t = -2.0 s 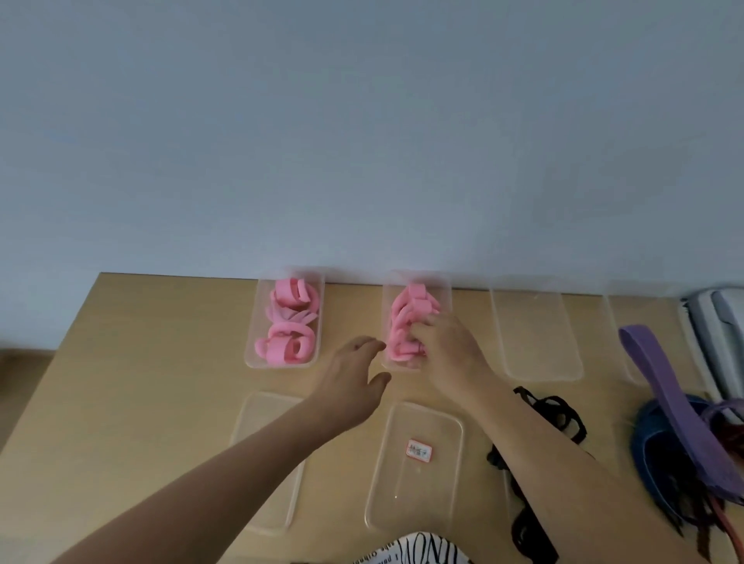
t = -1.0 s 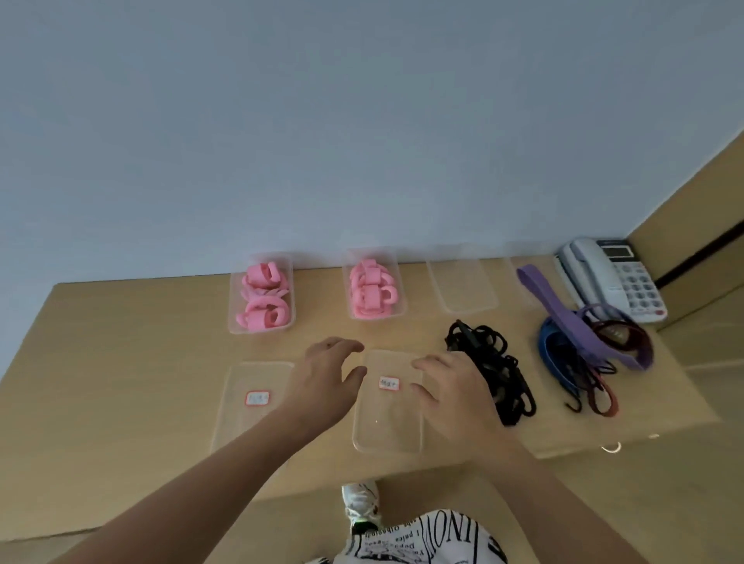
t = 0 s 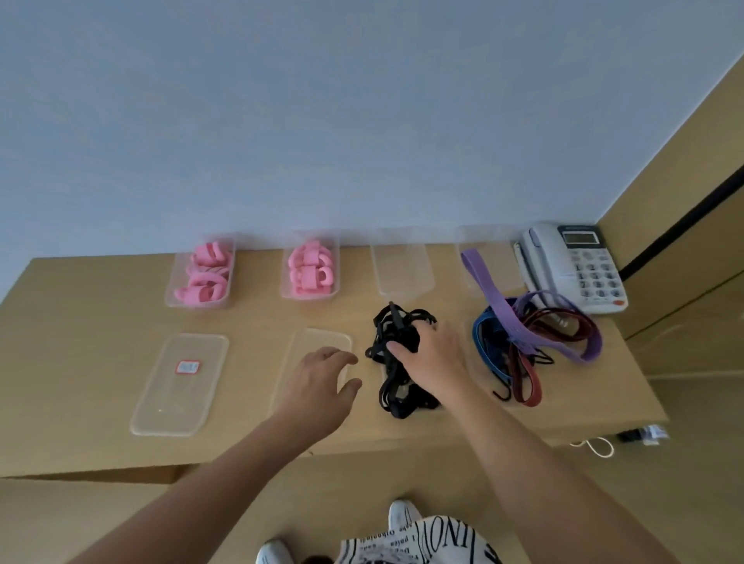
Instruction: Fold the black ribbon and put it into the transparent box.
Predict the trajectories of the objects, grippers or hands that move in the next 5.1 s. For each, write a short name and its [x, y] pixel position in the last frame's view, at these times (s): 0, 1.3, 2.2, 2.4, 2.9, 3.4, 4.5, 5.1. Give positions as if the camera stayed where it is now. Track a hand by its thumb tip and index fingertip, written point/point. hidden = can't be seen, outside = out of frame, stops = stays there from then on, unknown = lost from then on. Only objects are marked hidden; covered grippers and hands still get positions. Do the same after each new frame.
black strap with hooks: [401, 347] [340, 376] [433, 381] [458, 381] [475, 376] [448, 388] [513, 377] [461, 430]
left hand: [357, 374]/[355, 353] [274, 463]/[289, 476] outside outside [504, 541]/[511, 539] outside/[510, 526] outside outside
right hand: [391, 340]/[412, 327] [426, 373]/[377, 395] unknown

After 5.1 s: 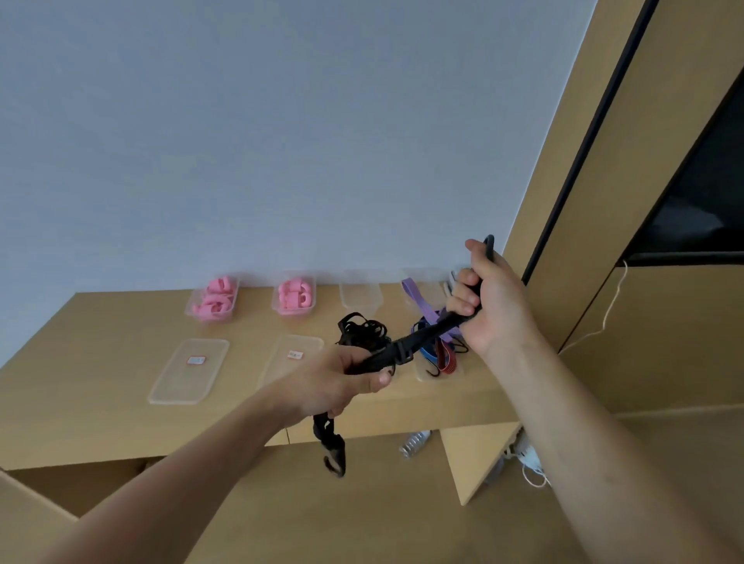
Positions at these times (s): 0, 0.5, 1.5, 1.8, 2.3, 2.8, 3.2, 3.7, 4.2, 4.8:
black strap with hooks: [389, 355] [412, 360] [403, 384] [396, 368] [404, 407] [380, 379] [377, 373] [387, 386] [378, 363] [369, 348]
left hand: [390, 376]/[368, 388] [350, 400]/[331, 415] [327, 449]/[324, 444] [314, 431]/[313, 435] [340, 382]/[346, 372] [359, 332]/[373, 332] [372, 341]/[372, 341] [331, 340]/[346, 332] [378, 395]/[379, 377] [375, 398]/[356, 326]
right hand: [474, 248]/[464, 242] [503, 257]/[498, 252] [464, 267]/[453, 263] [492, 268]/[479, 262] [423, 318]/[424, 309] [375, 359]/[374, 345] [356, 385]/[376, 342] [366, 405]/[372, 405] [364, 381]/[369, 371] [382, 353]/[379, 352]

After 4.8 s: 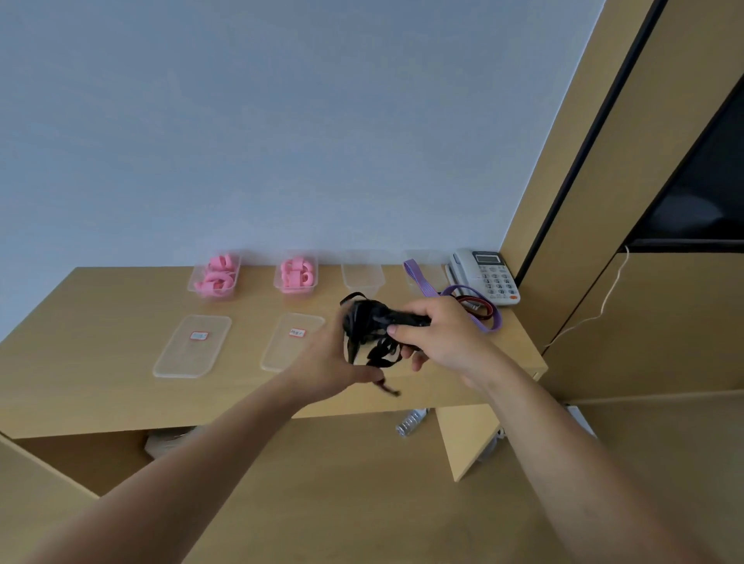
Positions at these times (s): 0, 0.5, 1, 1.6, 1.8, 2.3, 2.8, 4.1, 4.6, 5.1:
black strap with hooks: [374, 323] [381, 336] [379, 334] [357, 331] [355, 339] [357, 330] [328, 343] [334, 261] [358, 241] [352, 257]
left hand: [379, 373]/[361, 303] [387, 346]/[390, 341] [392, 353]/[390, 356] [352, 288]/[376, 304] [371, 301]/[366, 301] [357, 294]/[346, 288] [333, 315]/[330, 305] [333, 265]/[333, 259] [353, 267]/[345, 263] [348, 287]/[347, 275]
right hand: [388, 329]/[385, 327] [391, 312]/[392, 299] [389, 298]/[385, 279] [380, 326]/[370, 307] [370, 342]/[366, 326] [351, 350]/[381, 305] [336, 327]/[328, 318] [328, 283]/[336, 253] [358, 253]/[361, 246] [354, 277]/[360, 261]

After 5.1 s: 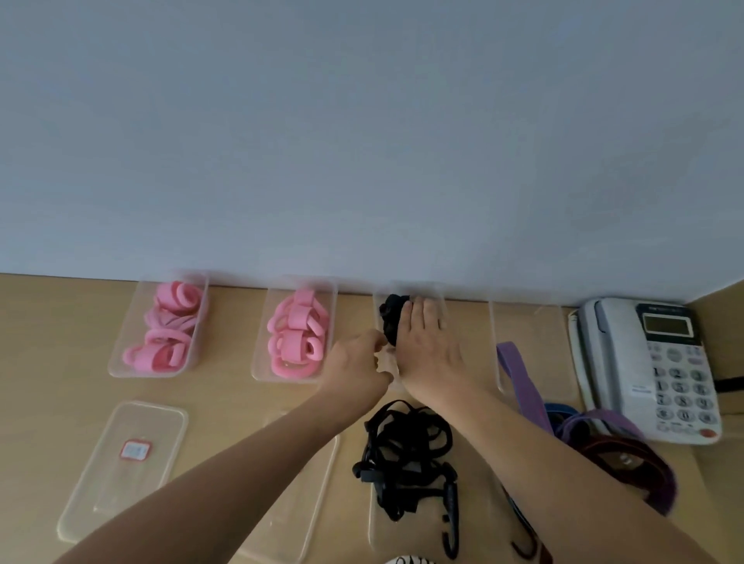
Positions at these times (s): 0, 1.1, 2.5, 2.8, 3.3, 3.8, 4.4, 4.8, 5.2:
black strap with hooks: [396, 316] [396, 311] [400, 333] stops
black strap with hooks: [406, 457] [406, 457] [419, 492] outside hidden hidden hidden hidden hidden
left hand: [382, 376]/[384, 343] [377, 376]/[380, 336] outside/[427, 459] outside unknown
right hand: [398, 341]/[413, 302] [400, 336]/[408, 320] [446, 523]/[446, 513] outside unknown

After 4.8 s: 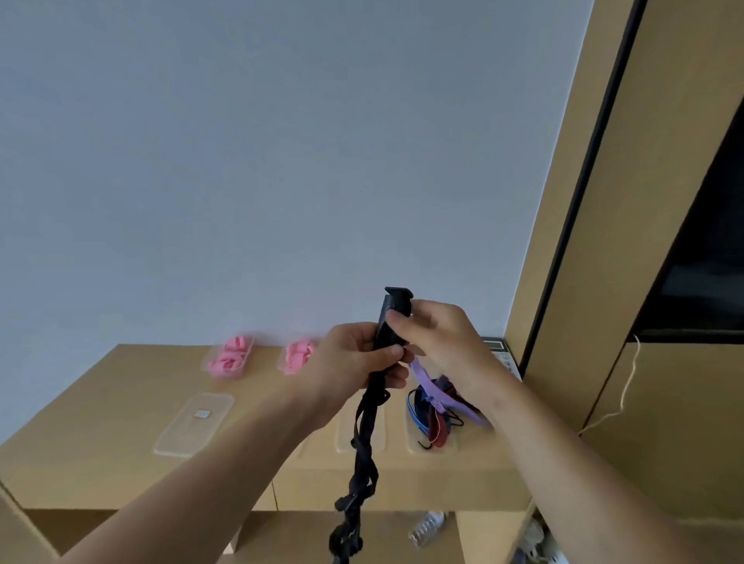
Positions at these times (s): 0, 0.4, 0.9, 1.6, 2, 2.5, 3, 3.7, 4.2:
black strap with hooks: [374, 390] [368, 377] [342, 381] [337, 378] [335, 398] [350, 391] [350, 391] [349, 407] [357, 387]
left hand: [396, 352]/[403, 352] [353, 330]/[379, 366] [339, 362]/[358, 347] [320, 353]/[345, 382] [325, 351]/[352, 372] [350, 397]/[374, 385] [351, 398]/[367, 387] [332, 374]/[367, 383] [348, 413]/[363, 378]
right hand: [389, 315]/[385, 318] [366, 332]/[361, 322] [362, 353]/[341, 345] [337, 352]/[338, 327] [362, 378]/[331, 357] [353, 374]/[363, 334] [342, 382]/[340, 381] [388, 395]/[342, 368] [344, 379]/[351, 363]

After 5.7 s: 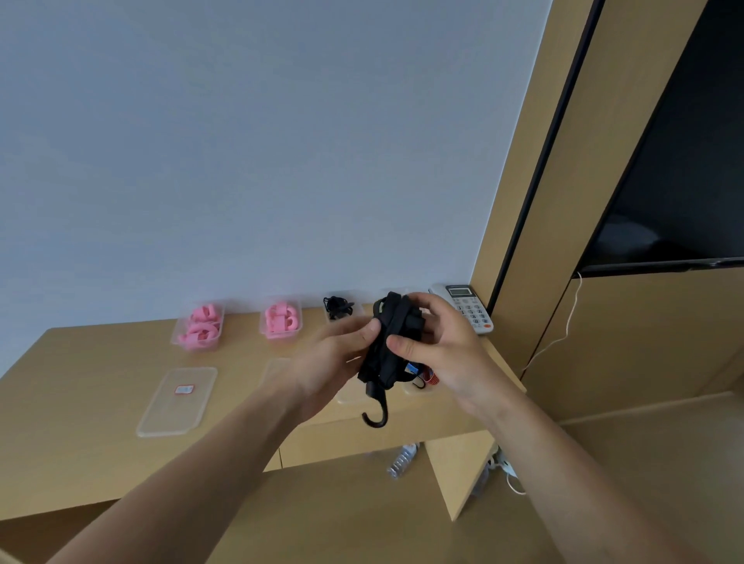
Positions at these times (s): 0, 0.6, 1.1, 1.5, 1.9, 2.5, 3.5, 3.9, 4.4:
black strap with hooks: [392, 341] [361, 382] [302, 396] [297, 350] [331, 317] [345, 300] [331, 315] [339, 316] [341, 311]
left hand: [383, 322]/[397, 321] [339, 335]/[378, 374] [312, 378]/[326, 373] [304, 348]/[296, 329] [335, 316]/[328, 308] [337, 299]/[336, 303] [330, 328]/[318, 304] [333, 325]/[330, 315] [331, 319]/[335, 322]
right hand: [388, 341]/[397, 304] [365, 392]/[345, 357] [291, 399]/[311, 373] [285, 367]/[295, 342] [320, 330]/[332, 312] [343, 306]/[345, 296] [334, 327]/[334, 302] [346, 321]/[345, 316] [354, 320]/[348, 323]

